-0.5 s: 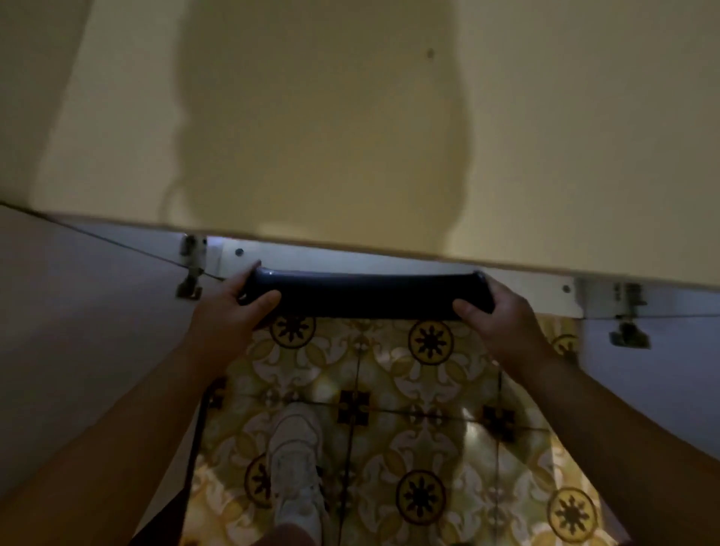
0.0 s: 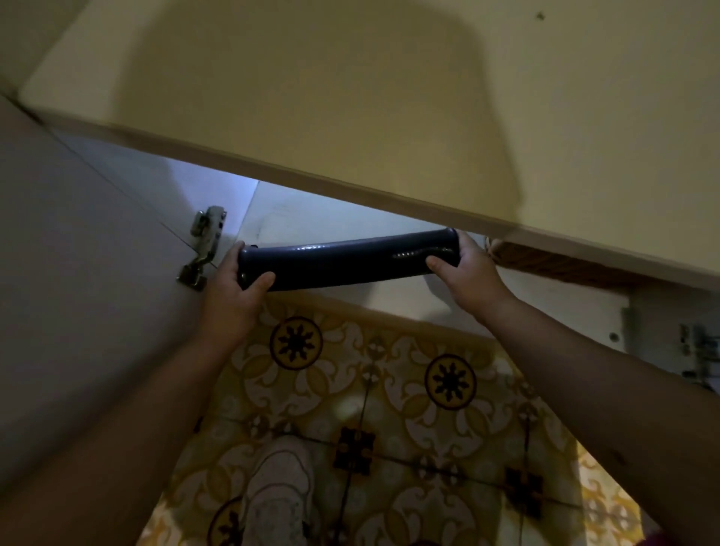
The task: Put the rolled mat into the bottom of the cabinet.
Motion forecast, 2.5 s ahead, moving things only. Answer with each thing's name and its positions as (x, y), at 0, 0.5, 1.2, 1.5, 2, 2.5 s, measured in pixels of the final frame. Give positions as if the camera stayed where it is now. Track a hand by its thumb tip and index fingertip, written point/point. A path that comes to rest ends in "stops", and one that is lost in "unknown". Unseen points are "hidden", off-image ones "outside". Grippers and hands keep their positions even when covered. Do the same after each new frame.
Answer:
dark navy rolled mat: (349, 260) (336, 250) (315, 230) (294, 212) (266, 196) (275, 197)
left hand: (271, 272)/(254, 241) (267, 271)/(231, 242) (273, 288)/(235, 276) (270, 276)/(240, 279) (262, 270)/(226, 260) (277, 280)/(222, 258)
right hand: (427, 258)/(434, 249) (413, 233)/(433, 237) (333, 222)/(341, 222) (292, 223)/(305, 211) (276, 214)/(286, 196) (291, 209)/(308, 198)

